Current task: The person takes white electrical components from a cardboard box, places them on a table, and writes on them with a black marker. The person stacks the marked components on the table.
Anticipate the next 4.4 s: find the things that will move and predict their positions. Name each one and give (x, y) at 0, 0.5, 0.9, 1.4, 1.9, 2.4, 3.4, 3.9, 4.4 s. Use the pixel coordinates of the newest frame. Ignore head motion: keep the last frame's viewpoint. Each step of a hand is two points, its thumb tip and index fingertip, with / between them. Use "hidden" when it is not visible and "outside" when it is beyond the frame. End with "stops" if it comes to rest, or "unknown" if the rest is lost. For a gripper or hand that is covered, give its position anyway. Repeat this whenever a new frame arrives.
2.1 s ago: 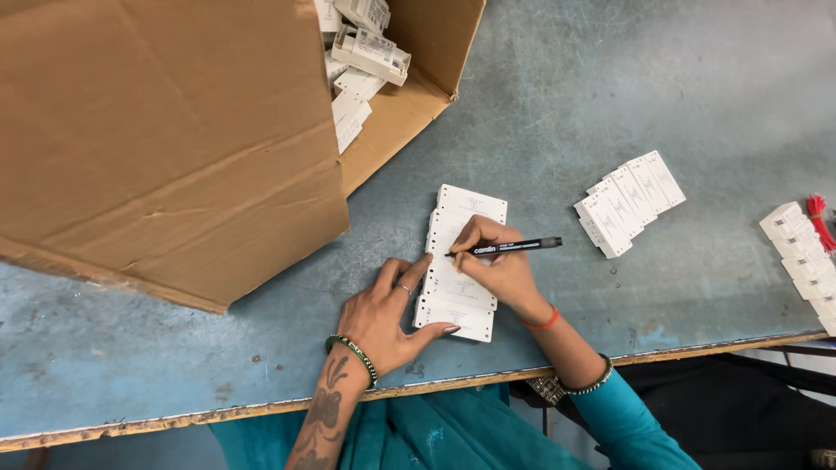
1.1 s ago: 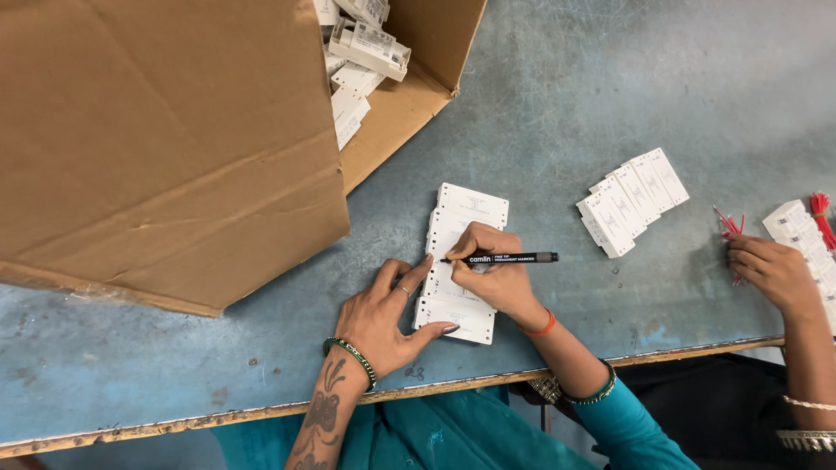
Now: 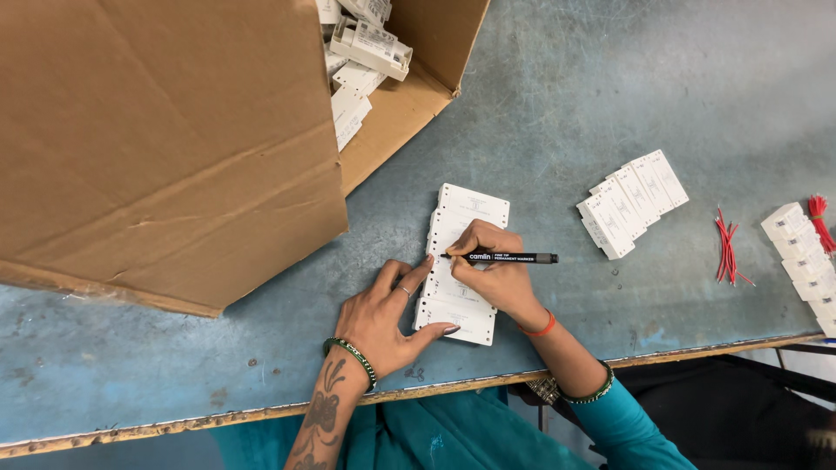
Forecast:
black marker: (503, 257) (503, 256) (503, 254) (507, 214) (501, 222) (502, 222) (500, 222) (501, 222) (506, 213)
left hand: (452, 328)/(426, 258) (452, 327)/(426, 258) (452, 328)/(425, 257) (434, 259)/(439, 225) (426, 253)/(437, 225) (427, 253)/(437, 225) (427, 252)/(435, 226) (427, 252)/(434, 227) (422, 246)/(435, 222)
right hand: (456, 262)/(458, 258) (455, 258)/(458, 254) (457, 260)/(463, 258) (463, 226)/(459, 223) (460, 232)/(464, 230) (460, 231)/(462, 229) (458, 230)/(456, 225) (457, 228)/(458, 223) (464, 224)/(462, 219)

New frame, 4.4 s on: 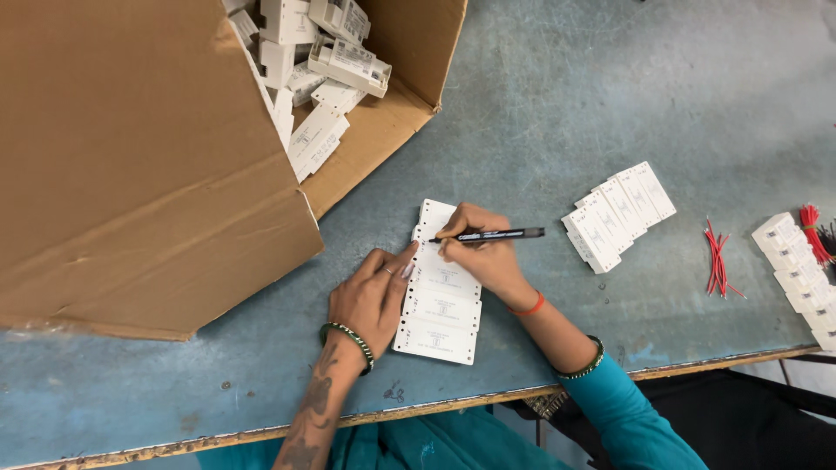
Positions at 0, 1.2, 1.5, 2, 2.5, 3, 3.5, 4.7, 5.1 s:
black marker: (490, 236) (488, 210) (489, 210) (488, 210) (489, 209) (491, 208) (490, 209) (541, 263) (563, 297)
row of white components: (444, 282) (444, 282) (444, 282) (444, 282) (444, 282) (444, 282) (444, 282) (457, 293) (464, 301)
left hand: (403, 271)/(417, 246) (416, 242)/(429, 213) (415, 242)/(428, 213) (416, 241)/(427, 214) (416, 242)/(427, 215) (415, 242)/(427, 214) (415, 243)/(427, 214) (430, 378)/(389, 318) (451, 358)/(411, 295)
right hand: (448, 246)/(446, 242) (449, 221)/(449, 220) (448, 220)/(450, 220) (449, 220)/(451, 219) (448, 216)/(450, 216) (449, 215)/(450, 211) (450, 215)/(450, 213) (525, 256)/(512, 241) (549, 280)/(538, 262)

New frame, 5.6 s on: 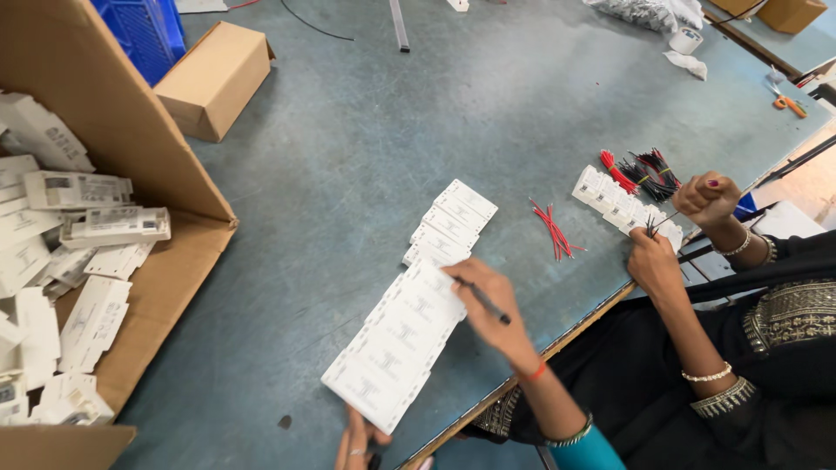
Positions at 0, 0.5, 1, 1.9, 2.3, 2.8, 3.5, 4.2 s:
black marker: (483, 300) (513, 190) (547, 200) hidden hidden (180, 343) (297, 286) (326, 262)
row of white components: (397, 343) (454, 231) (446, 230) stops
white rectangular component: hidden hidden hidden hidden hidden (150, 370) (243, 337) (233, 360)
black marker cap: (374, 461) (446, 306) (353, 343) outside outside outside (199, 444) (191, 392)
left hand: (413, 434)/(347, 374) (490, 301)/(421, 263) (386, 329)/(321, 288) (217, 460)/(109, 449) (216, 457)/(115, 435) (234, 454)/(130, 436) (226, 416)/(208, 360) (251, 382)/(243, 340)
right hand: (459, 286)/(445, 272) (496, 191)/(482, 184) (520, 172)/(508, 166) outside outside (161, 375)/(157, 329) (255, 275)/(252, 268) (281, 251)/(279, 249)

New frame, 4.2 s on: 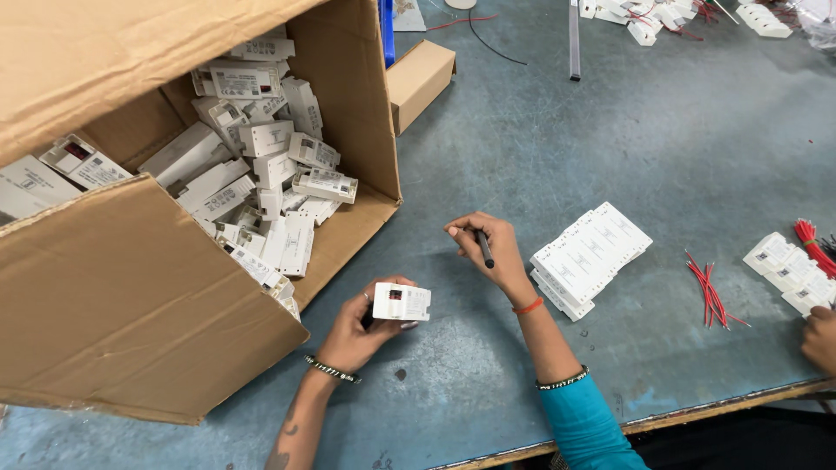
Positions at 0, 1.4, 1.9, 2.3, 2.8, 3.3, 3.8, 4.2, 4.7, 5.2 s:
black marker: (483, 248) (478, 252) (474, 254) (475, 253) (477, 253) (475, 254) (476, 253) (476, 253) (484, 256) (473, 263)
white rectangular component: (401, 302) (444, 345) (444, 345) (444, 345) (444, 345) (444, 345) (444, 345) (470, 325) stops
white rectangular component: hidden hidden hidden (381, 303) (412, 331) (409, 353) (407, 344) (442, 341) stops
white rectangular component: hidden hidden hidden hidden hidden (305, 269) (305, 269) (305, 269) (357, 291) (412, 313)
black marker cap: (368, 315) hidden hidden hidden (368, 329) (364, 357) hidden hidden hidden hidden
left hand: (409, 324)/(411, 289) (315, 234)/(277, 205) (326, 248)/(317, 227) (387, 312)/(377, 262) (409, 335)/(407, 302) (399, 378)/(409, 337) (399, 382)/(429, 366) (437, 374)/(458, 337) (359, 297)/(361, 259) (450, 326)/(455, 312)
right hand: (451, 228)/(448, 227) (449, 234)/(450, 235) (446, 236)/(448, 234) (450, 235)/(451, 233) (451, 234)/(452, 233) (450, 235)/(451, 233) (449, 236)/(451, 233) (448, 237)/(450, 233) (460, 242)/(461, 237) (458, 246)/(459, 241)

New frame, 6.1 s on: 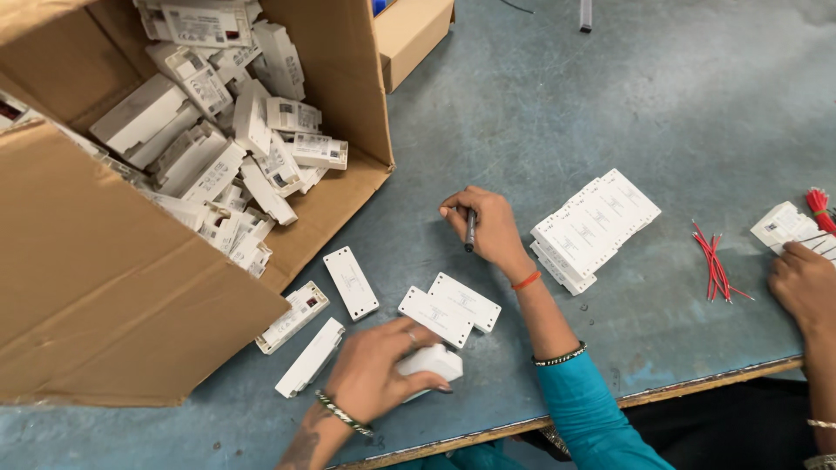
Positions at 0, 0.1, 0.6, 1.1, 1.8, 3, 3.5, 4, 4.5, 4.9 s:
black marker: (470, 228) (470, 229) (467, 229) (469, 231) (470, 230) (474, 236) (519, 355) (493, 347) (506, 322) (533, 301)
white rectangular component: (430, 364) (433, 360) (424, 399) (416, 365) (397, 346) (397, 346) (397, 346) (419, 349) stops
white rectangular component: (350, 282) (350, 282) (350, 282) (350, 282) (368, 283) (368, 406) (379, 401) (407, 369) (398, 381) (404, 378)
left hand: (446, 383)/(437, 334) (441, 385)/(443, 334) (426, 394)/(424, 360) (411, 387)/(417, 345) (351, 293)/(379, 269) (367, 460)/(376, 373) (373, 438)/(379, 376) (407, 392)/(398, 318) (380, 343)/(376, 317) (389, 297)/(398, 282)
right hand: (442, 209)/(444, 206) (443, 210)/(445, 207) (440, 213)/(442, 209) (442, 215)/(444, 210) (444, 214)/(445, 210) (442, 225)/(436, 222) (478, 319)/(479, 299) (466, 316)/(469, 292) (480, 290)/(478, 274) (508, 266)/(496, 262)

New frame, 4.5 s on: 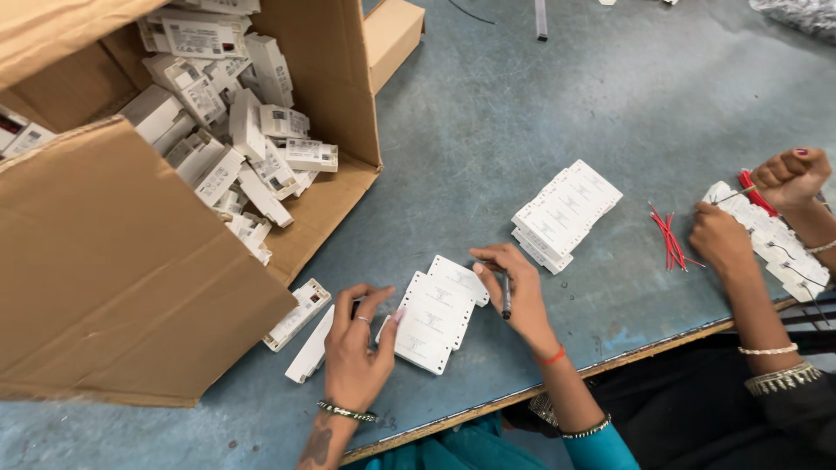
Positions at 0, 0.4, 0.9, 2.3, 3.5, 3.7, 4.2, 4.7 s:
black marker: (506, 292) (527, 273) (487, 261) (502, 238) (494, 240) (492, 240) (488, 246) (517, 226)
white rectangular component: (428, 324) (428, 324) (432, 328) (442, 321) (442, 321) (442, 321) (441, 315) (444, 313)
white rectangular component: (415, 350) (419, 350) (421, 355) (435, 348) (435, 348) (435, 348) (435, 341) (440, 340)
white rectangular component: (311, 346) (311, 346) (311, 346) (334, 359) (429, 378) (430, 374) (432, 368) (437, 366)
left hand: (396, 316)/(391, 292) (399, 276)/(405, 264) (415, 325)/(409, 287) (345, 365)/(323, 353) (462, 416)/(387, 334) (467, 405)/(383, 334) (475, 395)/(392, 336) (402, 331)/(381, 308)
right hand: (481, 266)/(477, 252) (502, 243)/(491, 242) (459, 248)/(452, 245) (470, 210)/(465, 208) (463, 215)/(459, 213) (463, 218)/(453, 217) (463, 230)/(443, 232) (484, 208)/(471, 203)

